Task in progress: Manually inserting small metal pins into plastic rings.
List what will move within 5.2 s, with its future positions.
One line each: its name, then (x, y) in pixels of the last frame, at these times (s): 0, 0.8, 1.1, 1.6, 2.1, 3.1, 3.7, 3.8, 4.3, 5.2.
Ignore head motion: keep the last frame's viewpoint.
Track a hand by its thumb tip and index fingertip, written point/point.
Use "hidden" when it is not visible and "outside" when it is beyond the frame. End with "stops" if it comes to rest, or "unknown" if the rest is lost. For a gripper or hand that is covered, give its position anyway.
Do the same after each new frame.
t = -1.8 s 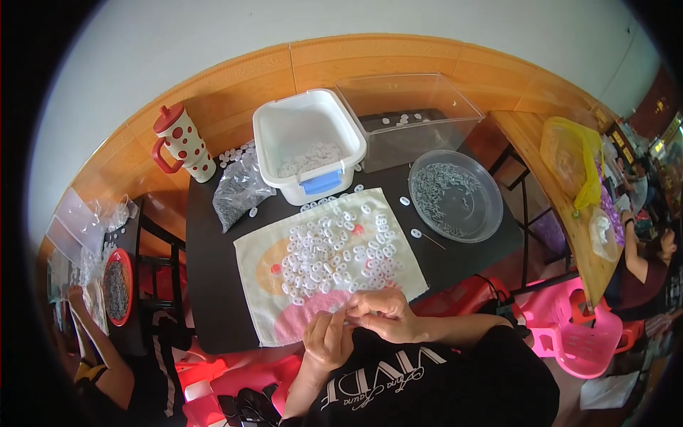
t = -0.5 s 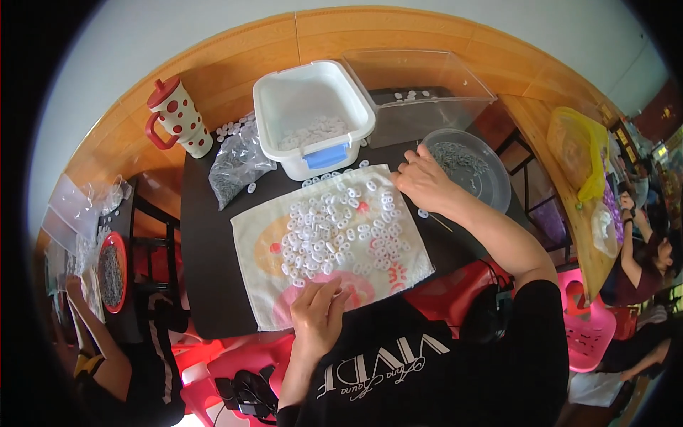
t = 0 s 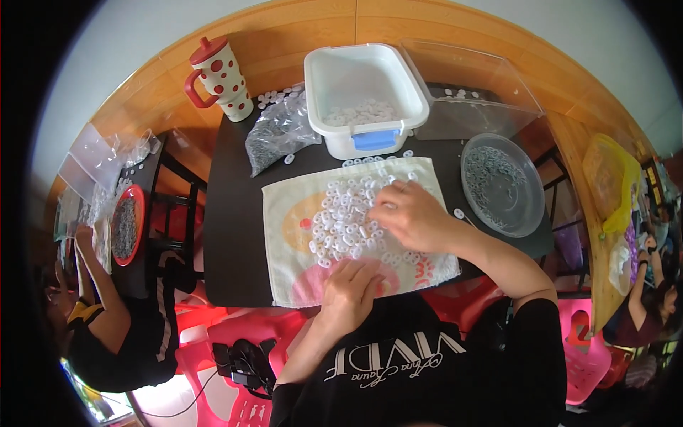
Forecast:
white oval plastic ring: hidden hidden (377, 228) (366, 264) (368, 267) (371, 266) (370, 268) (370, 268) (372, 270) (381, 253)
left hand: (377, 278)/(378, 266) (376, 277)/(377, 263) (375, 277)/(377, 262) (363, 264)/(365, 253) (362, 261)/(361, 259) (365, 265)/(367, 260) (364, 267)/(365, 264) (364, 267)/(365, 264) (366, 267)/(366, 264) (376, 267)/(376, 246)
right hand: (385, 225)/(376, 219) (387, 224)/(381, 218) (392, 228)/(386, 221) (378, 265)/(377, 261) (521, 197)/(519, 192) (501, 187)/(497, 184) (496, 194)/(493, 192) (497, 191)/(492, 187) (490, 189)/(484, 185) (392, 256)/(388, 254)

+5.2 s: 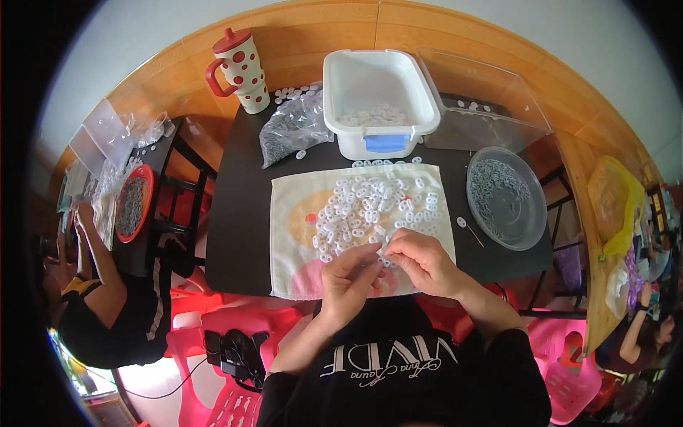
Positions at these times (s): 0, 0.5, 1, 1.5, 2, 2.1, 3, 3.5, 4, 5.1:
white oval plastic ring: (382, 254) (380, 257) (378, 257) (364, 258) (365, 260) (365, 261) (373, 260) (371, 259) (376, 261) (376, 271)
white oval plastic cap: hidden hidden hidden hidden hidden hidden (376, 248) (372, 255) (376, 260) (376, 270)
left hand: (376, 267)/(378, 246) (375, 270)/(376, 250) (375, 272)/(373, 249) (360, 265)/(359, 245) (359, 266)/(360, 249) (360, 267)/(361, 250) (368, 268)/(368, 243) (366, 268)/(367, 246) (370, 273)/(370, 252) (372, 278)/(374, 261)
right hand: (393, 257)/(390, 255) (389, 262)/(389, 259) (386, 265)/(388, 261) (411, 241)/(407, 234) (398, 263)/(390, 258) (398, 262)/(394, 258) (384, 249)/(380, 244) (381, 259)/(375, 251) (383, 271)/(377, 254) (381, 283)/(378, 260)

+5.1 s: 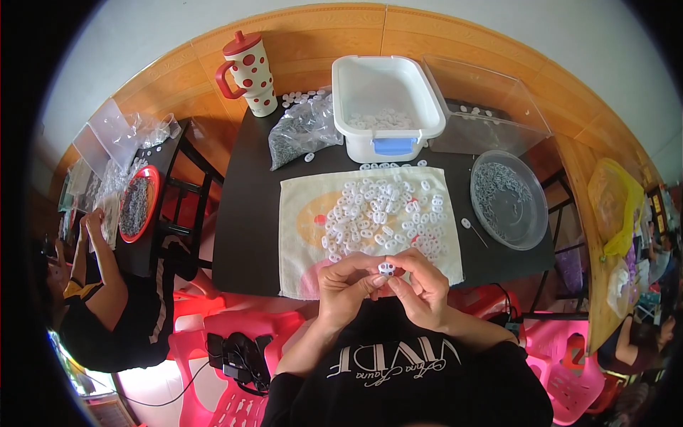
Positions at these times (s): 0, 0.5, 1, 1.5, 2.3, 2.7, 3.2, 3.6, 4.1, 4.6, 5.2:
left hand: (382, 277)/(383, 260) (382, 278)/(382, 258) (382, 280)/(381, 266) (381, 278)/(378, 259) (364, 268)/(366, 250) (371, 270)/(371, 254) (374, 271)/(376, 257) (378, 271)/(380, 260) (370, 267)/(373, 253) (375, 259)/(380, 254) (382, 261)/(384, 254)
right hand: (390, 281)/(388, 258) (391, 280)/(387, 258) (393, 278)/(389, 263) (395, 273)/(390, 261) (472, 238)/(468, 230) (462, 237)/(460, 227) (458, 224)/(458, 221) (402, 244)/(392, 239) (395, 240)/(385, 233) (392, 269)/(396, 261) (497, 220)/(496, 215)

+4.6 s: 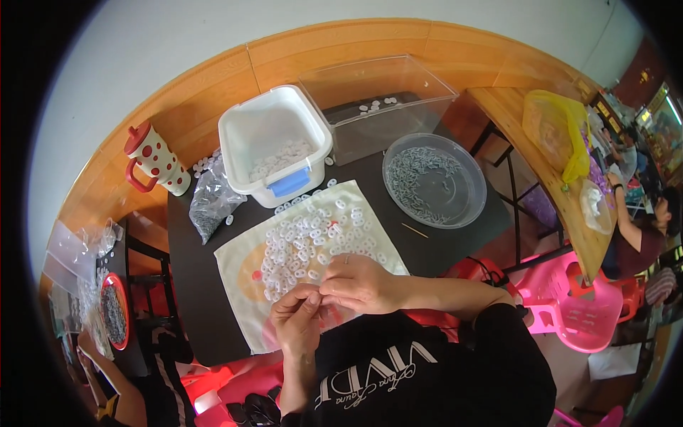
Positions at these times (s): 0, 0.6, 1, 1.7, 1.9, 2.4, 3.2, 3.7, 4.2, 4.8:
white oval plastic cap: hidden hidden hidden hidden hidden hidden hidden (336, 277) (331, 280) (328, 288)
left hand: (314, 296)/(316, 289) (322, 294)/(321, 287) (326, 296)/(323, 284) (329, 302)/(324, 286) (330, 302)/(323, 286) (331, 304)/(320, 284) (324, 301)/(317, 284) (330, 299)/(323, 282) stops
right hand: (331, 300)/(329, 293) (431, 203)/(427, 199) (428, 198)/(423, 198) (335, 287)/(333, 288) (335, 289)/(332, 290) (332, 295)/(332, 292) (368, 279)/(358, 274) (342, 276)/(338, 272) (337, 278)/(333, 275) (337, 289)/(331, 285)

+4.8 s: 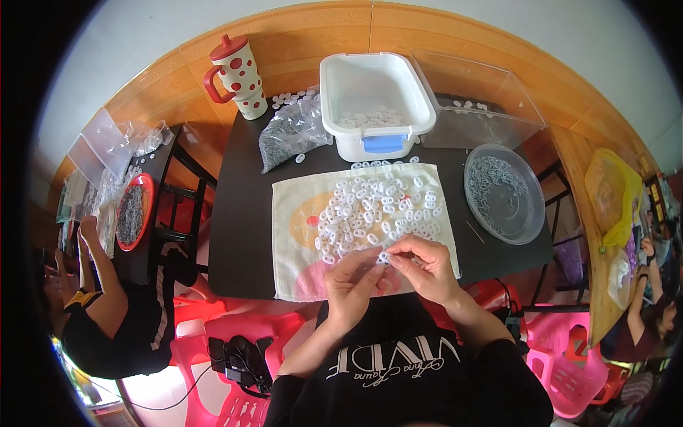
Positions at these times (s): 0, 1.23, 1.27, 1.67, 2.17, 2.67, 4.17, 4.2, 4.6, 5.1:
white oval plastic ring: (383, 258) hidden hidden hidden hidden (400, 258) hidden hidden hidden hidden
white oval plastic cap: (384, 256) hidden hidden hidden hidden (400, 258) hidden hidden hidden hidden
left hand: (380, 269)/(380, 250) (367, 275)/(376, 268) (367, 276)/(376, 268) (363, 276)/(374, 270) (364, 281)/(373, 276) (376, 278)/(379, 259) (366, 262)/(368, 249) (365, 261)/(367, 249) (361, 264)/(365, 255) (357, 273)/(362, 264)
right hand: (393, 260)/(389, 253) (393, 281)/(392, 278) (393, 282)/(391, 278) (392, 286)/(385, 278) (391, 287)/(386, 282) (410, 255)/(406, 248) (492, 196)/(491, 189) (494, 194)/(493, 188) (385, 276)/(382, 270) (406, 214)/(397, 209)

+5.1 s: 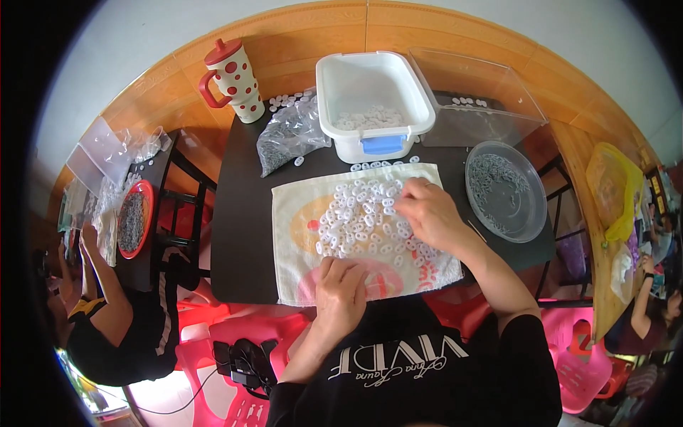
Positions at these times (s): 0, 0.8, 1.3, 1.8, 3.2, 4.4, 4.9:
white oval plastic ring: hidden (380, 217) (399, 252) (391, 258) (391, 262) (394, 266) (409, 252)
left hand: (359, 276)/(364, 268) (372, 277)/(377, 269) (375, 269)/(378, 266) (379, 265)/(382, 261) (386, 268)/(383, 265) (390, 274)/(391, 271) (380, 265)/(385, 252)
right hand: (407, 215)/(398, 211) (393, 223)/(387, 220) (404, 257)/(399, 251) (399, 259)/(391, 255) (399, 260)/(391, 254) (401, 262)/(398, 258) (411, 256)/(410, 252)

